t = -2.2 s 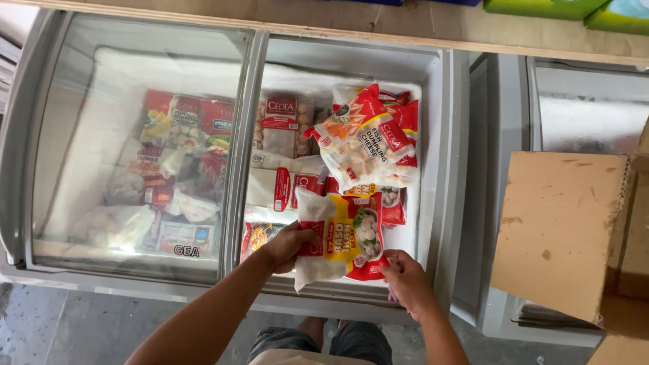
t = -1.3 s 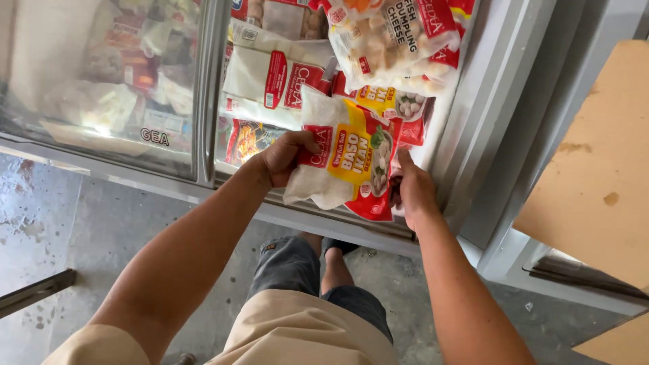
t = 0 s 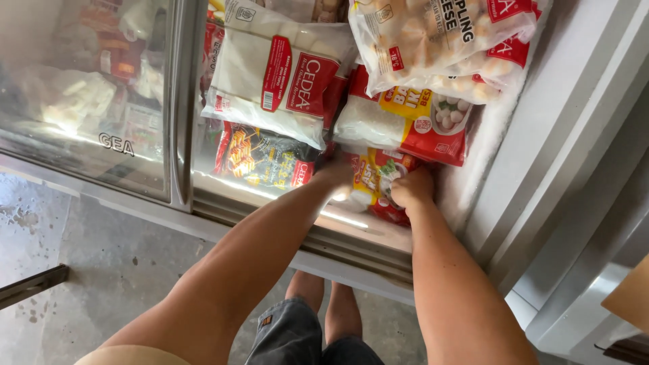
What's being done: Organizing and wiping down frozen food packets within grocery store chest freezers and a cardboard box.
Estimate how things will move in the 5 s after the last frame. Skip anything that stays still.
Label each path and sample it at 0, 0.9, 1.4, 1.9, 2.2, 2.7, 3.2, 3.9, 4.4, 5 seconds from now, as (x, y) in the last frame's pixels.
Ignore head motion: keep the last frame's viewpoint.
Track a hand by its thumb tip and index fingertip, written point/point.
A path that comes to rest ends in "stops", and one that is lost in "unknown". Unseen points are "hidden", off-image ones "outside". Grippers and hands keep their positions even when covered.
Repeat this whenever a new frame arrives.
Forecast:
Baso Ikan fish ball packet: (371, 177) (372, 177) (374, 180) (368, 183) (370, 180) (374, 180) (366, 172) (402, 205) stops
left hand: (341, 186)/(340, 182) (359, 174)/(353, 168) (360, 161)/(368, 153) (345, 183)/(346, 175) (344, 183)/(345, 177) (349, 192)/(347, 186) (347, 198)/(344, 193) (379, 205)/(395, 189) (390, 199)/(406, 215) (636, 254)/outside
right hand: (397, 185)/(402, 185) (382, 186)/(389, 156) (379, 202)/(380, 201) (380, 186)/(381, 178) (389, 181)/(390, 173) (379, 180)/(391, 171) (383, 195)/(385, 189) (372, 186)/(391, 166) (395, 278)/(425, 225) outside

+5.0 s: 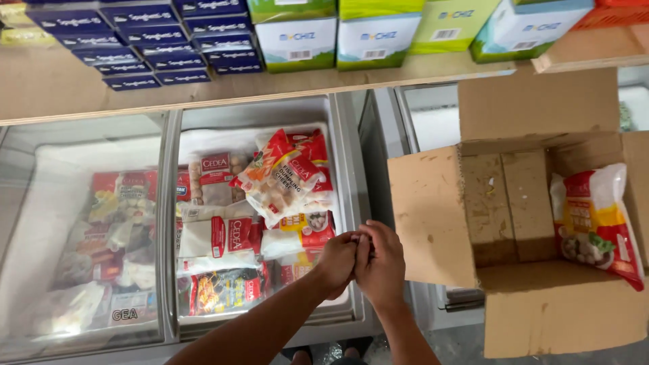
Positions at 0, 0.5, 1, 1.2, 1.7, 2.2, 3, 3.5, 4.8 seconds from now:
Baso Ikan fish ball packet: (594, 223) (547, 204) (517, 205) (496, 196) (390, 217) (345, 205) (316, 242) (293, 209) (301, 244)
left hand: (362, 239)/(372, 236) (477, 238)/(462, 237) (488, 221)/(483, 214) (498, 179)/(490, 186) (415, 214)/(414, 212) (328, 215)/(330, 201) (263, 259)/(273, 247) (259, 198)/(298, 202) (292, 245)/(301, 226)
right hand: (365, 235)/(367, 226) (562, 235)/(610, 225) (554, 233)/(564, 229) (582, 223)/(583, 214) (466, 208)/(442, 198) (385, 211)/(367, 214) (332, 206)/(323, 204) (272, 243)/(278, 216) (303, 248)/(297, 240)

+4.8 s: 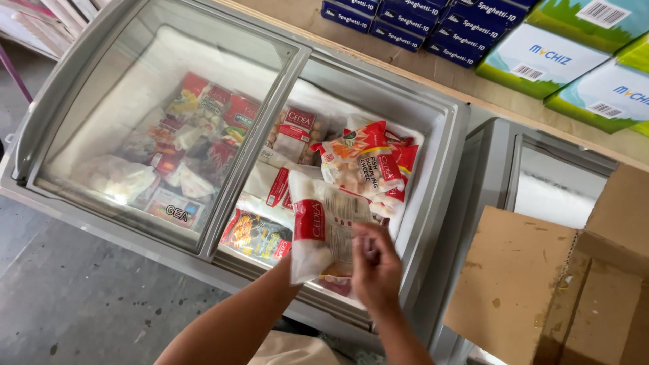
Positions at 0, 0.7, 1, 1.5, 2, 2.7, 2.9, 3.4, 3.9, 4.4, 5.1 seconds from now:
Baso Ikan fish ball packet: (330, 228) (324, 236) (321, 235) (330, 227) (341, 234) (336, 262) (328, 266) (332, 258) (336, 258) (330, 268) (334, 261)
purple cloth: (369, 248) hidden hidden hidden hidden (368, 293) (357, 293) (350, 287) (381, 279) (375, 220) (381, 213)
left hand: (339, 229)/(353, 215) (321, 204)/(355, 212) (314, 208)/(345, 214) (320, 212)/(354, 216) (311, 216)/(323, 203) (310, 247)/(303, 259) (302, 265)/(303, 260) (308, 264)/(299, 262) (325, 270)/(319, 258) (338, 256)/(341, 254) (346, 252)/(346, 248)
right hand: (356, 239)/(354, 229) (354, 248)/(354, 225) (369, 267)/(367, 263) (361, 248)/(355, 241) (367, 262)/(378, 226) (363, 258)/(357, 265) (356, 265)/(349, 271) (348, 258)/(357, 260) (386, 251)/(379, 246) (377, 209)/(375, 193) (375, 213)/(375, 197)

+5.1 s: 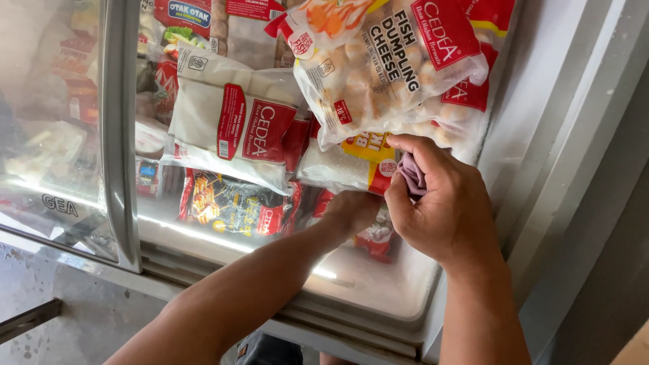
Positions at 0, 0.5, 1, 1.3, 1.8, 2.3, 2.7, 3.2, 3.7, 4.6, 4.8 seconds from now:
Baso Ikan fish ball packet: (360, 225) (361, 221) (352, 219) (343, 212) (362, 221) (354, 222) (354, 220) (327, 224) (327, 224) hidden hidden
fish dumpling cheese packet: (380, 59) (380, 59) (380, 59) (380, 59) (380, 59) (380, 59) (380, 59) (357, 55) (335, 137) (307, 259) (307, 254)
purple cloth: (411, 175) (414, 176) (417, 176) (422, 175) (426, 173) (423, 179) (429, 176) (355, 183) hidden hidden hidden
left hand: (379, 206)/(382, 196) (365, 222)/(380, 193) (351, 231)/(359, 218) (381, 239)/(382, 232) (366, 219)/(355, 213) (346, 187)/(340, 168) (343, 211)/(332, 210) (335, 46)/outside (299, 137)/(307, 117) (314, 221)/(318, 221) (307, 200)/(318, 211)
right hand: (396, 176)/(393, 138) (397, 173)/(398, 142) (404, 175)/(405, 142) (405, 174)/(406, 142) (408, 172)/(411, 143) (402, 176)/(410, 151) (395, 170)/(414, 163) (363, 161)/(361, 147) (375, 164)/(374, 153) (397, 224)/(386, 212) (375, 223)/(371, 215)

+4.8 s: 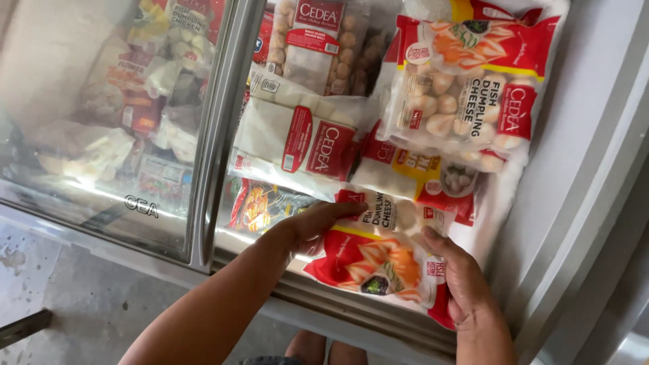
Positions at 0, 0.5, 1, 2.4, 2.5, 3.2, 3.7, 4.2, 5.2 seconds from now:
fish dumpling cheese packet: (385, 248) (389, 233) (389, 223) (391, 223) (392, 222) (402, 226) (402, 226) (402, 226) hidden
fish dumpling cheese packet: (469, 86) (469, 86) (469, 86) (469, 86) (469, 86) (469, 86) (467, 69) (404, 164) (385, 253)
purple cloth: hidden hidden hidden (406, 263) (407, 261) (413, 260) (403, 227) (422, 248) hidden
left hand: (363, 206)/(369, 217) (369, 225)/(366, 206) (367, 224)/(352, 228) (369, 231)/(363, 193) (371, 236)/(363, 194) (395, 216)/(376, 226) (397, 123)/(383, 117) (335, 174)/(334, 213) (368, 216)/(359, 226)
right hand: (429, 229)/(418, 223) (412, 228)/(420, 224) (402, 226)/(428, 211) (406, 234)/(413, 226) (410, 237)/(414, 233) (402, 224)/(400, 213) (404, 173)/(382, 200) (423, 184)/(410, 166) (417, 237)/(413, 231)

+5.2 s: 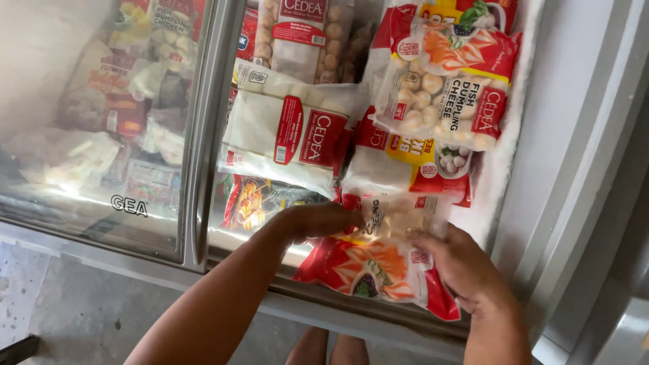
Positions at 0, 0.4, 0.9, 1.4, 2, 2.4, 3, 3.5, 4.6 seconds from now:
fish dumpling cheese packet: (383, 251) (379, 234) (377, 230) (378, 239) (387, 250) hidden hidden hidden hidden
fish dumpling cheese packet: (451, 86) (451, 86) (451, 86) (451, 86) (408, 141) (377, 205) (382, 219) (386, 235) (383, 232)
left hand: (364, 218)/(356, 229) (364, 220)/(372, 206) (343, 248)/(343, 242) (381, 219)/(364, 221) (406, 219)/(380, 215) (344, 134)/(339, 126) (352, 193)/(355, 186) (374, 246)/(363, 238) (355, 233)/(371, 203)
right hand: (413, 233)/(409, 228) (410, 229)/(426, 217) (385, 266)/(395, 250) (389, 246)/(392, 241) (419, 184)/(397, 184) (429, 233)/(398, 199) (423, 197)/(403, 191) (402, 232)/(403, 228) (403, 252)/(419, 208)

